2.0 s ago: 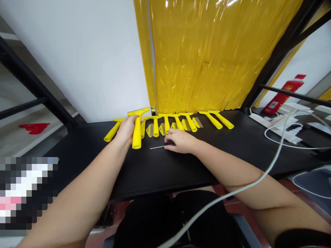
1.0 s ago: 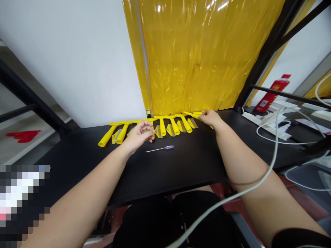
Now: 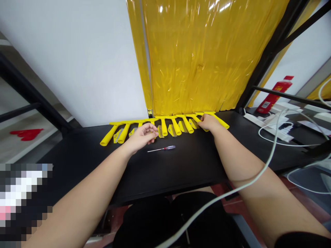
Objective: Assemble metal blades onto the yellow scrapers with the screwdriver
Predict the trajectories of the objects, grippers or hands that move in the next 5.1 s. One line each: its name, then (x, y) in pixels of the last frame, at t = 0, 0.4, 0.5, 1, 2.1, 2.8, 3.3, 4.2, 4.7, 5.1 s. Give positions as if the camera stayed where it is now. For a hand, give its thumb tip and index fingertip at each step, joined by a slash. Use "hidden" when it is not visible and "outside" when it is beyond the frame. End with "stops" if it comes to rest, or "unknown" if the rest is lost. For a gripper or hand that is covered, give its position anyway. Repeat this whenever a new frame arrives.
yellow scraper: (187, 123) (187, 123) (187, 123) (187, 123) (155, 131) (153, 133) stops
yellow triangular clamp plate: (192, 125) (192, 125) (192, 125) (192, 125) (192, 125) (191, 126) (187, 146) (170, 150) stops
metal scraper blade: (195, 123) (195, 123) (195, 123) (195, 123) (195, 123) (195, 137) (195, 149) (177, 147) stops
left hand: (160, 135)/(156, 132) (160, 136)/(156, 132) (160, 136)/(156, 132) (160, 136)/(156, 132) (158, 125)/(158, 127) (159, 128)/(157, 132) stops
right hand: (199, 124)/(201, 122) (198, 124)/(201, 121) (198, 124)/(201, 121) (195, 119)/(198, 118) (168, 133)/(169, 133) (193, 127)/(193, 126) (191, 149)/(189, 149) (194, 129)/(190, 130) (187, 143)/(184, 143) (175, 154)/(174, 147)

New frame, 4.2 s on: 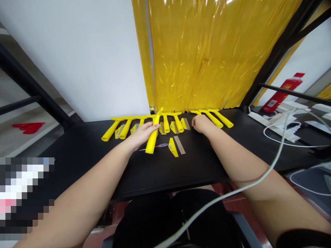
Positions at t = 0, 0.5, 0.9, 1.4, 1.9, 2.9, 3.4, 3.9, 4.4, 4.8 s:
yellow scraper: (154, 131) (154, 131) (155, 132) (155, 132) (155, 131) (151, 127) (149, 125) (150, 124) stops
metal scraper blade: (179, 145) (179, 145) (179, 144) (179, 143) (181, 144) (171, 130) stops
left hand: (160, 125)/(159, 129) (161, 126)/(160, 130) (162, 127)/(160, 131) (162, 128)/(160, 132) (162, 127)/(160, 132) (166, 135)/(155, 130) (165, 132)/(152, 128) (165, 133)/(153, 128) (166, 134)/(155, 129) (166, 135)/(154, 131)
right hand: (196, 127)/(192, 127) (189, 141)/(186, 141) (177, 151)/(176, 144) (188, 151)/(182, 143) (188, 151)/(182, 142) (178, 127)/(178, 129) (177, 126)/(180, 123) (176, 126)/(179, 120) (173, 129)/(174, 126) (173, 129)/(175, 124)

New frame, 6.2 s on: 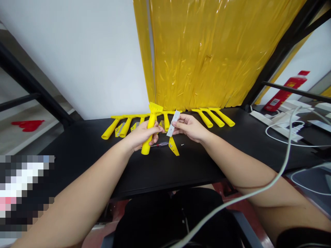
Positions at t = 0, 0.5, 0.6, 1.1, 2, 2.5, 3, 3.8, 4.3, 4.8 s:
yellow scraper: (151, 125) (149, 123) (150, 122) (151, 123) (154, 128) (154, 128) (160, 135) (161, 134) (164, 138) (154, 126)
metal scraper blade: (173, 123) (179, 120) (180, 118) (179, 119) (183, 121) (182, 123) (177, 129) (177, 129) (178, 131) (165, 119)
left hand: (164, 129)/(155, 128) (158, 122)/(155, 126) (156, 122)/(153, 123) (156, 125)/(152, 126) (159, 131)/(156, 130) (160, 132)/(156, 132) (166, 139)/(163, 138) (165, 138)/(166, 129) (169, 141)/(179, 134) (159, 130)/(166, 120)
right hand: (171, 124)/(172, 123) (175, 120)/(175, 118) (176, 117)/(177, 116) (183, 124)/(180, 116) (180, 121)/(181, 111) (179, 122)/(181, 112) (174, 128)/(177, 116) (171, 129)/(175, 126) (171, 130)/(177, 128) (172, 141)/(174, 137)

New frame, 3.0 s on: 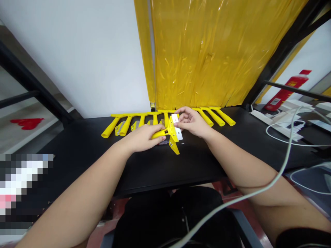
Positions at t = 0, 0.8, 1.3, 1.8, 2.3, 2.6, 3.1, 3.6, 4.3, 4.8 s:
yellow scraper: (160, 134) (161, 133) (164, 136) (154, 125) (155, 128) (155, 128) (156, 130) (160, 134) (163, 138) (162, 137)
yellow triangular clamp plate: (174, 145) (174, 145) (174, 145) (174, 145) (172, 144) (176, 146) (180, 143) (181, 129) (175, 136) (173, 132)
metal scraper blade: (177, 127) (177, 128) (178, 130) (165, 118) (165, 121) (166, 121) (167, 124) (173, 128) (180, 138) (177, 131)
left hand: (166, 137)/(163, 137) (165, 137)/(166, 128) (169, 140)/(179, 133) (159, 129)/(166, 119) (159, 130)/(165, 120) (160, 131)/(166, 121) (160, 133)/(167, 125) (164, 137)/(171, 129) (168, 142)/(172, 133) (166, 140)/(169, 135)
right hand: (174, 126)/(177, 115) (171, 127)/(176, 125) (172, 129)/(177, 127) (172, 139)/(174, 135) (178, 151)/(172, 137) (186, 152)/(176, 140) (193, 143)/(187, 141) (179, 125)/(181, 115) (172, 127)/(176, 126) (180, 123)/(181, 123)

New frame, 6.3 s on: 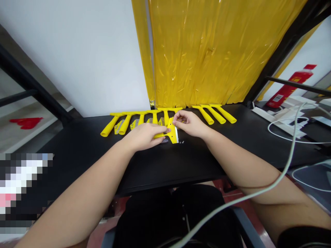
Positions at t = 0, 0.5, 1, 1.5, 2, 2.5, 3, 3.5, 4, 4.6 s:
yellow scraper: (161, 135) (161, 136) (162, 135) (162, 137) (162, 137) (158, 133) (157, 132) (158, 131) (159, 130) (162, 128)
yellow triangular clamp plate: (172, 132) (173, 132) (173, 131) (174, 134) (174, 134) (169, 129) (168, 128) (168, 126) (169, 124) (170, 124)
metal scraper blade: (177, 134) (177, 134) (177, 133) (179, 135) (178, 135) (173, 128) (171, 128) (171, 120) (172, 121) (175, 124)
small screw: (177, 141) (177, 141) (177, 141) (177, 141) (177, 141) (177, 141) (179, 140) (171, 132) hidden hidden
left hand: (164, 138)/(169, 134) (164, 139)/(170, 134) (164, 138)/(169, 133) (165, 140)/(171, 135) (166, 140)/(171, 136) (161, 136)/(166, 131) (160, 135)/(164, 131) (160, 134)/(164, 129) (162, 133)/(166, 128) (163, 134)/(171, 128)
right hand: (172, 124)/(175, 122) (170, 127)/(176, 118) (170, 125)/(173, 118) (172, 127)/(175, 120) (173, 128)/(174, 121) (183, 142)/(184, 139) (181, 141)/(181, 142) (169, 134)/(173, 131) (168, 136)/(172, 126) (169, 130)/(174, 124)

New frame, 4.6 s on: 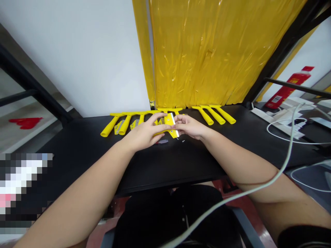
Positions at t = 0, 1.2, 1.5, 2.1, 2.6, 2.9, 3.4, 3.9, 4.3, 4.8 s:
small screwdriver: (159, 143) (159, 143) (159, 143) (159, 143) (154, 146) (171, 121) (175, 118) stops
yellow scraper: (161, 129) (142, 127) (148, 132) (149, 133) (143, 128) stops
metal scraper blade: (175, 125) (167, 115) (165, 113) (169, 115) hidden hidden hidden hidden hidden hidden
left hand: (163, 135)/(170, 129) (152, 116)/(150, 110) (158, 120)/(157, 114) (161, 123)/(159, 117) (152, 118)/(150, 112) stops
right hand: (169, 130)/(174, 125) (176, 134)/(175, 133) (171, 123)/(173, 122) (169, 128)/(177, 121) (163, 145)/(162, 144) (178, 125)/(179, 124) (182, 120)/(183, 120) (182, 120)/(183, 119) (182, 120)/(184, 119) (180, 116)/(182, 120)

